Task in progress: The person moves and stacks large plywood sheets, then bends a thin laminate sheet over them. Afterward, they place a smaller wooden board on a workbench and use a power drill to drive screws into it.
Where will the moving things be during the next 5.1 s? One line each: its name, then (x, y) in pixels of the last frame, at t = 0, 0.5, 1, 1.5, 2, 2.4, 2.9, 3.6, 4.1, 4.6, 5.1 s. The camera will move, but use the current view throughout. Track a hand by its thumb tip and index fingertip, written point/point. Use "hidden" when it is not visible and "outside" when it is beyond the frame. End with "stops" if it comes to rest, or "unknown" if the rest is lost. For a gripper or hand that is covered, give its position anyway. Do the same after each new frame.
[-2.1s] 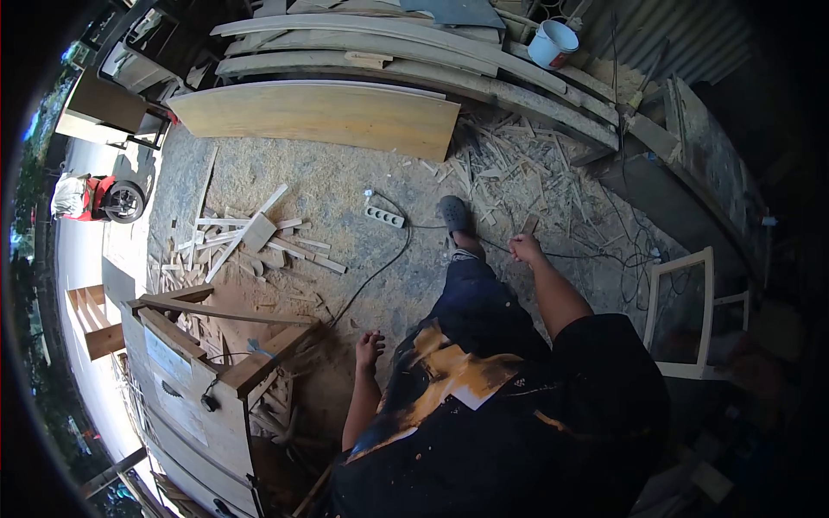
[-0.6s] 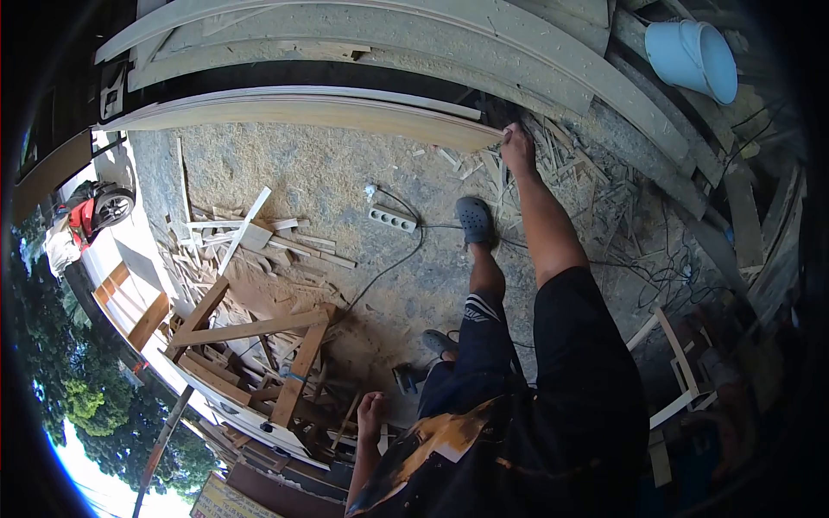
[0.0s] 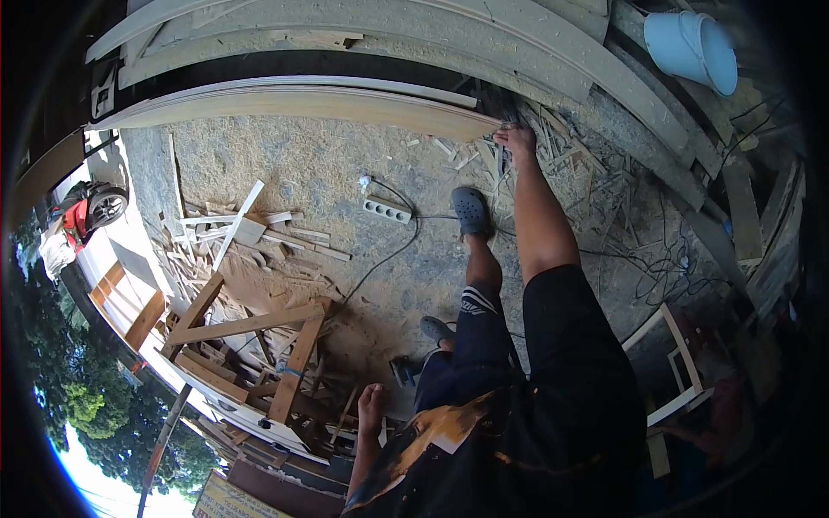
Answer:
large plywood sheets: (311, 105) (283, 101) (283, 101) (283, 101) (283, 101) (291, 101) (260, 116) (172, 236) (156, 270) (136, 284) (130, 289)
left hand: (377, 387)/(384, 389) (374, 392)/(380, 393) (370, 400)/(375, 398) (372, 405)/(376, 403) (378, 406)/(381, 404) (359, 381)/(366, 379) (352, 374)/(359, 373) (326, 437)/(257, 415) (187, 489)/(167, 485) (173, 490)/(158, 484) (172, 496)/(159, 490)
right hand: (509, 122)/(503, 124) (525, 129)/(529, 124) (490, 166)/(499, 150) (445, 351)/(449, 344) (455, 294)/(459, 289) (489, 135)/(496, 111) (477, 162)/(474, 150) (230, 477)/(228, 469) (220, 507)/(184, 499) (210, 471)/(185, 481) (208, 474)/(184, 483)

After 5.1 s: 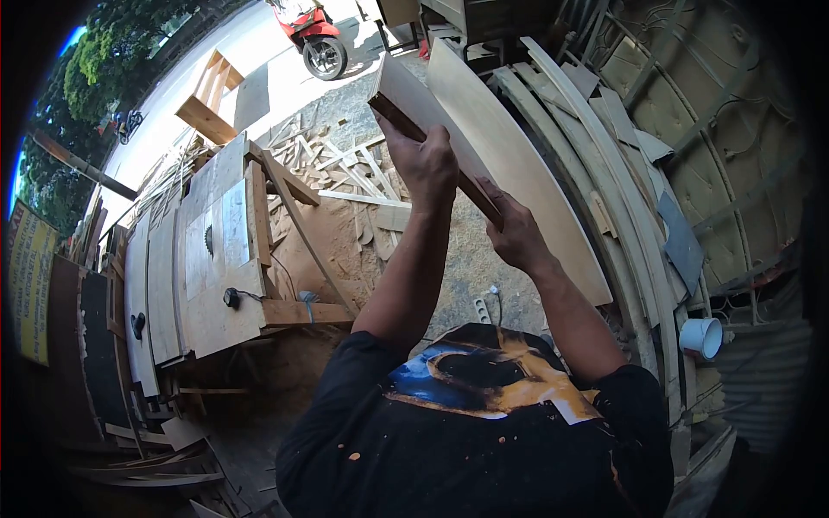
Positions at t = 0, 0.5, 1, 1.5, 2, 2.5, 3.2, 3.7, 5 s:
large plywood sheets: (421, 114) (421, 111) (419, 110) (418, 110) (418, 116) (434, 136) (433, 123) (436, 120) (373, 123)
left hand: (436, 128)/(388, 93) (435, 127)/(387, 94) (432, 128)/(379, 97) (437, 128)/(379, 96) (428, 134)/(380, 101) (451, 160)/(404, 123) (446, 142)/(409, 109) (445, 114)/(393, 87) (241, 188)/(246, 187)
right hand: (496, 221)/(482, 174) (490, 223)/(481, 176) (490, 224)/(479, 178) (491, 222)/(480, 177) (489, 222)/(476, 179) (506, 195)/(494, 169) (516, 257)/(515, 214) (525, 234)/(518, 196) (405, 145)/(406, 142)

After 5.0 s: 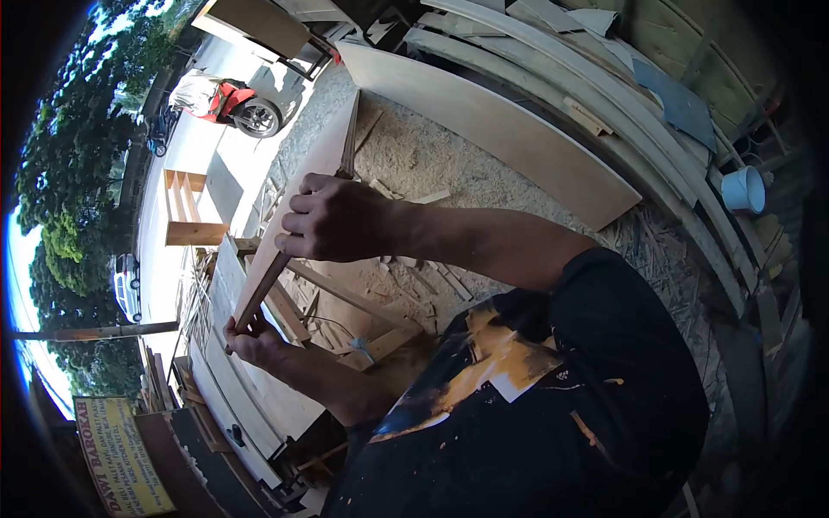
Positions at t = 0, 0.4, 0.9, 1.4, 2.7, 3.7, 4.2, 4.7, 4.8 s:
large plywood sheets: (311, 175) (319, 151) (322, 149) (314, 189) (496, 183) (541, 156) (419, 160) stops
left hand: (228, 323)/(232, 318) (223, 315)/(228, 310) (225, 316)/(230, 312) (235, 328)/(240, 318) (552, 290)/(543, 289) (593, 248)/(590, 247) (571, 298)/(572, 297) (432, 426)/(430, 424) (440, 454)/(438, 453)
right hand: (300, 241)/(300, 237) (297, 222)/(298, 219) (299, 222)/(300, 220) (318, 238)/(316, 237) (571, 281)/(583, 279) (621, 224)/(617, 226) (621, 259)/(616, 262) (544, 310)/(544, 307) (522, 302)/(523, 298)

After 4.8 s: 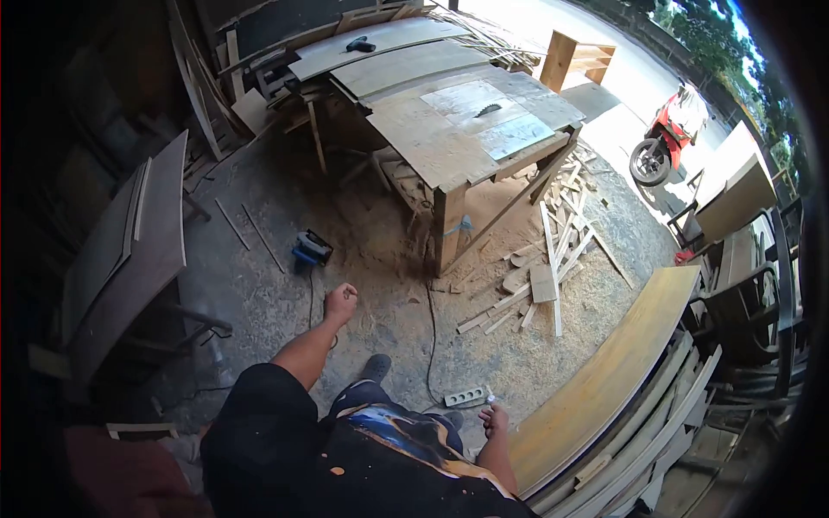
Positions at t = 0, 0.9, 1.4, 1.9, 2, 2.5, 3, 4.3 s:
pale rectangular wooden board: (376, 41) (376, 41) (376, 41) (376, 41) (376, 41) (376, 41) (366, 61) (365, 93)
left hand: (355, 300)/(355, 298) (218, 338)/(215, 335) (215, 248)/(215, 247) (222, 239)/(221, 239) (227, 225)/(226, 224) (243, 121)/(244, 121) (287, 65)/(288, 71) (276, 84)/(282, 85)
right hand: (493, 405)/(491, 404) (317, 278)/(318, 277) (317, 224)/(319, 225) (312, 122)/(314, 122) (300, 114)/(303, 114) (308, 137)/(311, 138) (317, 73)/(318, 77) (294, 97)/(296, 103)

